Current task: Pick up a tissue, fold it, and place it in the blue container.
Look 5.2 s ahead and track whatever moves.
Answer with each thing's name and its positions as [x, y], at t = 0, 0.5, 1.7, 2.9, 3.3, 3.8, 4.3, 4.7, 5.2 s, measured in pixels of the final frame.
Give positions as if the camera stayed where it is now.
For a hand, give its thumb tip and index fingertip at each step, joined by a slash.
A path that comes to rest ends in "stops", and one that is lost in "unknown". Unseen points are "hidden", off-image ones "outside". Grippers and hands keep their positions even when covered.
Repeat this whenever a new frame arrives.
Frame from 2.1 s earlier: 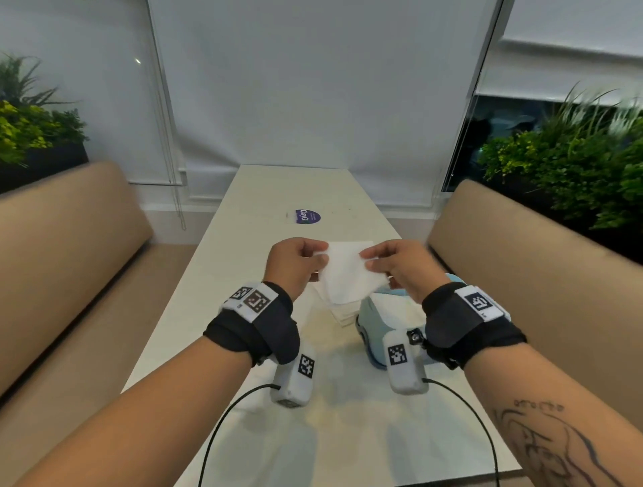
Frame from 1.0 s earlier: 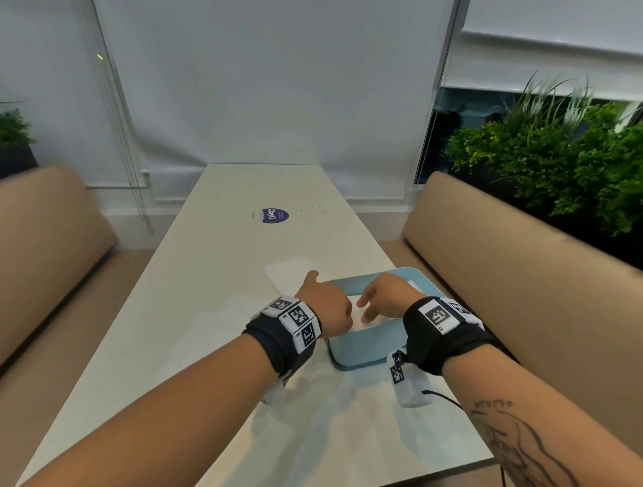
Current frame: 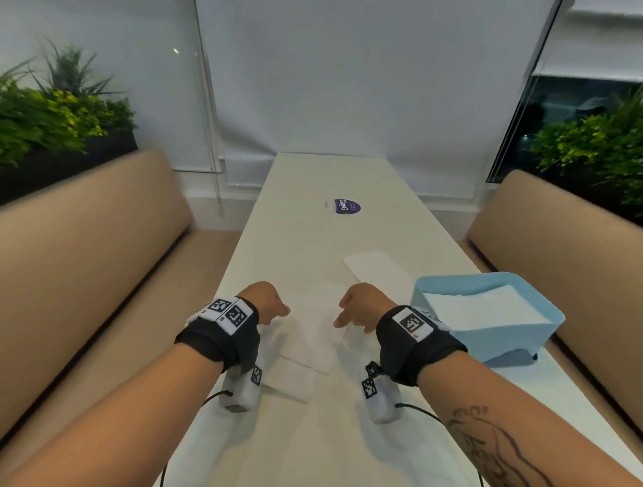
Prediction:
white paper tissue: [313, 329] [315, 321] [319, 304] [335, 293] [398, 273] [511, 292] [506, 305] [507, 317] [494, 309]
left hand: [286, 309]/[273, 316] [296, 327]/[292, 319] [307, 284]/[307, 283] [320, 273]/[320, 259] [376, 268]/[376, 260] [483, 300]/[481, 278] [470, 317]/[473, 304] [490, 307]/[496, 311] [473, 286]/[477, 292]
right hand: [336, 323]/[344, 312] [334, 322]/[341, 315] [332, 288]/[324, 278] [347, 291]/[348, 280] [404, 274]/[413, 262] [531, 279]/[523, 276] [530, 293]/[515, 292] [503, 297]/[495, 301] [502, 296]/[508, 304]

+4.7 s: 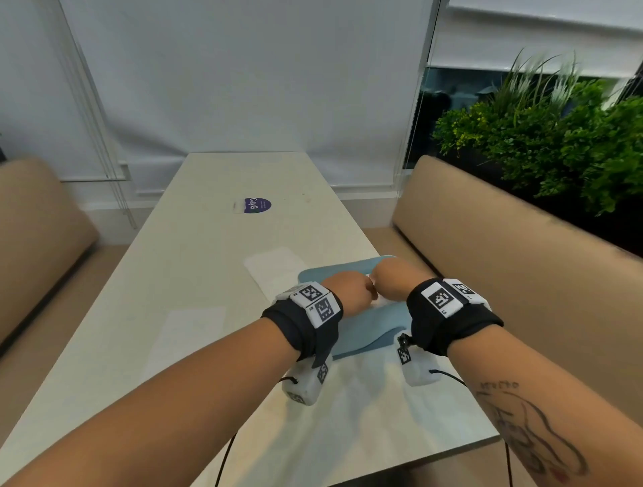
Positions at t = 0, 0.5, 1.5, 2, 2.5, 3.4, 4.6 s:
white paper tissue: [379, 298] [362, 293] stops
white paper tissue: [187, 339] [187, 339] [181, 368] [179, 347] [171, 316] [189, 295] [193, 299]
left hand: [364, 292]/[374, 294] [344, 273]/[352, 278] [154, 347]/[146, 350] [169, 318]/[153, 338] [166, 299]/[169, 265] [177, 267]/[166, 271] [173, 257]/[179, 262]
right hand: [381, 279]/[379, 283] [379, 279]/[382, 286] [209, 340]/[215, 340] [198, 315]/[201, 297] [192, 300]/[197, 265] [184, 277]/[192, 276] [194, 284]/[198, 279]

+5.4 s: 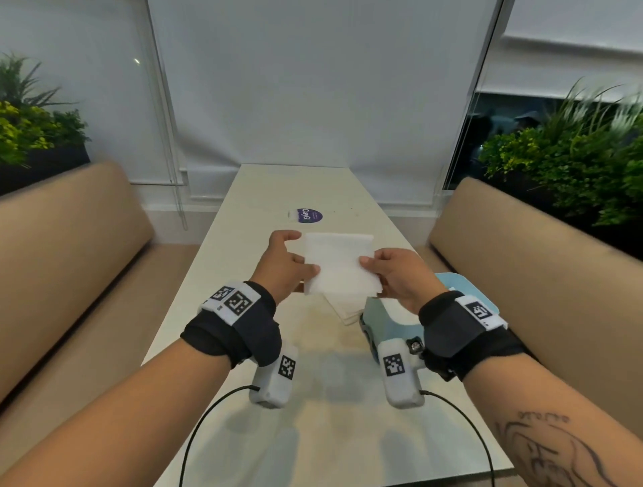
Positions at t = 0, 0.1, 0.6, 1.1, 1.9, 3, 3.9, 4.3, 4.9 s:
white paper tissue: [340, 264] [359, 257] [412, 302] [405, 309] [414, 306] stops
white paper tissue: [347, 305] [347, 305] [347, 305] [347, 305] [325, 267] [291, 290] [274, 325] [278, 322] [282, 299]
left hand: [317, 265]/[301, 237] [334, 258]/[319, 234] [385, 289]/[392, 289] [387, 298]/[379, 301] [291, 286]/[291, 292] [267, 301]/[265, 300] [260, 330]/[252, 326] [268, 332]/[253, 322] [277, 290]/[275, 293]
right hand: [358, 259]/[369, 264] [378, 253]/[388, 252] [428, 305]/[426, 306] [418, 313]/[419, 313] [311, 291]/[325, 289] [285, 315]/[301, 309] [292, 304]/[300, 309] [290, 317]/[294, 314] [283, 300]/[272, 285]

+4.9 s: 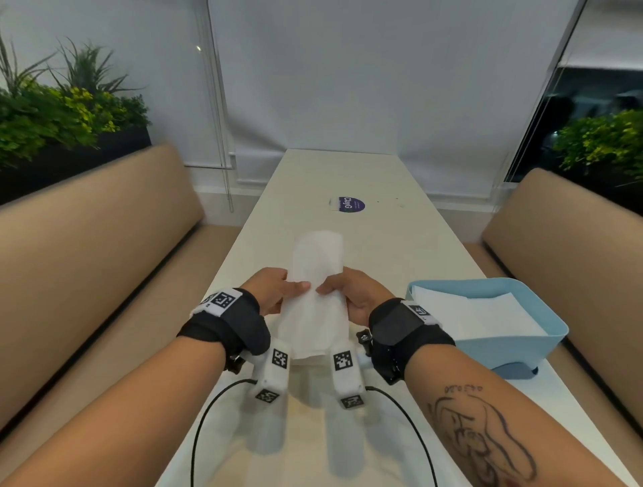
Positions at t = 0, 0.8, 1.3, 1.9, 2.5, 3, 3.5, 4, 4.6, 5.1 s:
white paper tissue: [314, 293] [300, 305] [299, 312] [296, 327] [350, 278] [481, 277] [508, 313] [502, 318] [498, 314] [498, 314]
left hand: [311, 283]/[308, 285] [270, 285]/[281, 280] [290, 283]/[286, 276] [302, 279]/[295, 287] [347, 271]/[331, 241] [457, 276]/[462, 273] [480, 313]/[478, 306] [478, 310]/[477, 310] [298, 305]/[297, 309] [281, 322]/[280, 320]
right hand: [316, 294]/[306, 276] [325, 288]/[311, 283] [314, 292]/[317, 285] [300, 290]/[308, 295] [369, 267]/[380, 275] [494, 268]/[509, 267] [535, 300]/[525, 299] [520, 311]/[527, 314] [339, 313]/[350, 317] [326, 321]/[330, 318]

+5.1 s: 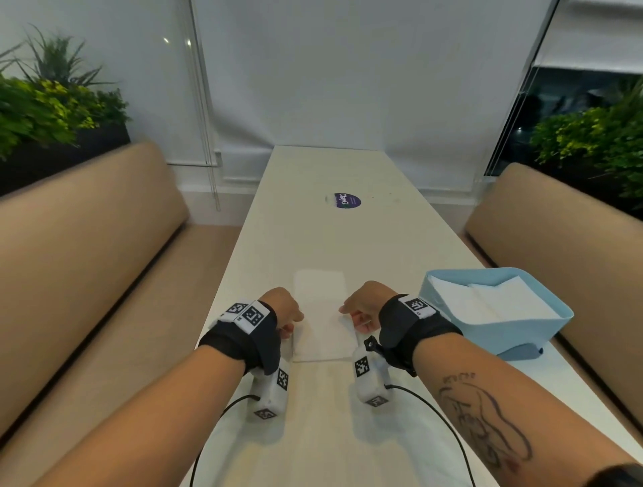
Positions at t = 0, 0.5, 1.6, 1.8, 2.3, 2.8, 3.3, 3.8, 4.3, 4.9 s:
white paper tissue: [323, 314] [323, 314] [324, 278] [324, 272] [323, 296] [323, 296] [323, 307] [331, 312] [374, 265] [481, 279]
left hand: [301, 318]/[298, 317] [304, 325]/[300, 320] [305, 273]/[296, 248] [303, 268]/[293, 254] [294, 274]/[307, 268] [284, 276]/[306, 270] [311, 277]/[312, 280] [321, 268]/[323, 274] [352, 241]/[342, 231] [446, 275]/[447, 268]
right hand: [343, 316]/[348, 312] [347, 302]/[349, 298] [335, 272]/[329, 263] [340, 272]/[332, 264] [354, 279]/[340, 275] [338, 278]/[342, 273] [333, 281]/[339, 268] [335, 275]/[338, 280] [385, 264]/[388, 263] [477, 275]/[488, 273]

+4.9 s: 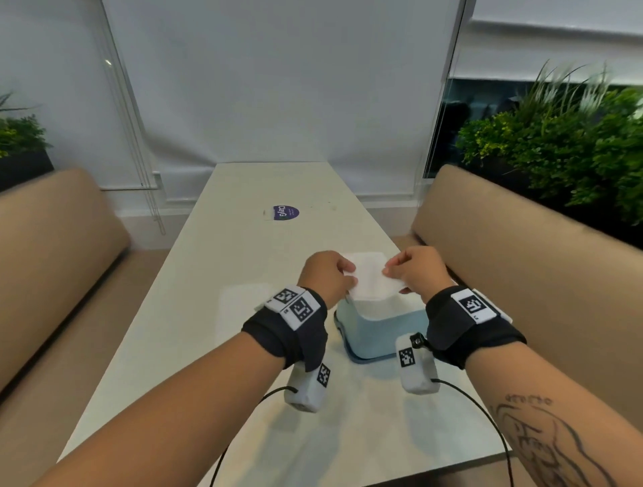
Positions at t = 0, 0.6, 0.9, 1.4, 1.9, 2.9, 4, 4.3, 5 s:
white paper tissue: [373, 276] [384, 299] [376, 305] [368, 299] stops
white paper tissue: [241, 306] [241, 306] [241, 306] [241, 306] [241, 306] [225, 329] [237, 329] [243, 330] [273, 296]
left hand: [352, 276]/[353, 269] [363, 301]/[362, 294] [360, 308]/[353, 313] [320, 273]/[321, 276] [212, 313]/[208, 323] [215, 327]/[211, 328] [217, 308]/[218, 297] [220, 313]/[212, 309] [197, 315]/[207, 316]
right hand: [384, 273]/[390, 270] [393, 307]/[387, 296] [382, 316]/[370, 299] [357, 289]/[358, 287] [263, 314]/[277, 309] [261, 304]/[259, 297] [265, 297]/[279, 282] [272, 302]/[279, 289] [298, 259]/[296, 240]

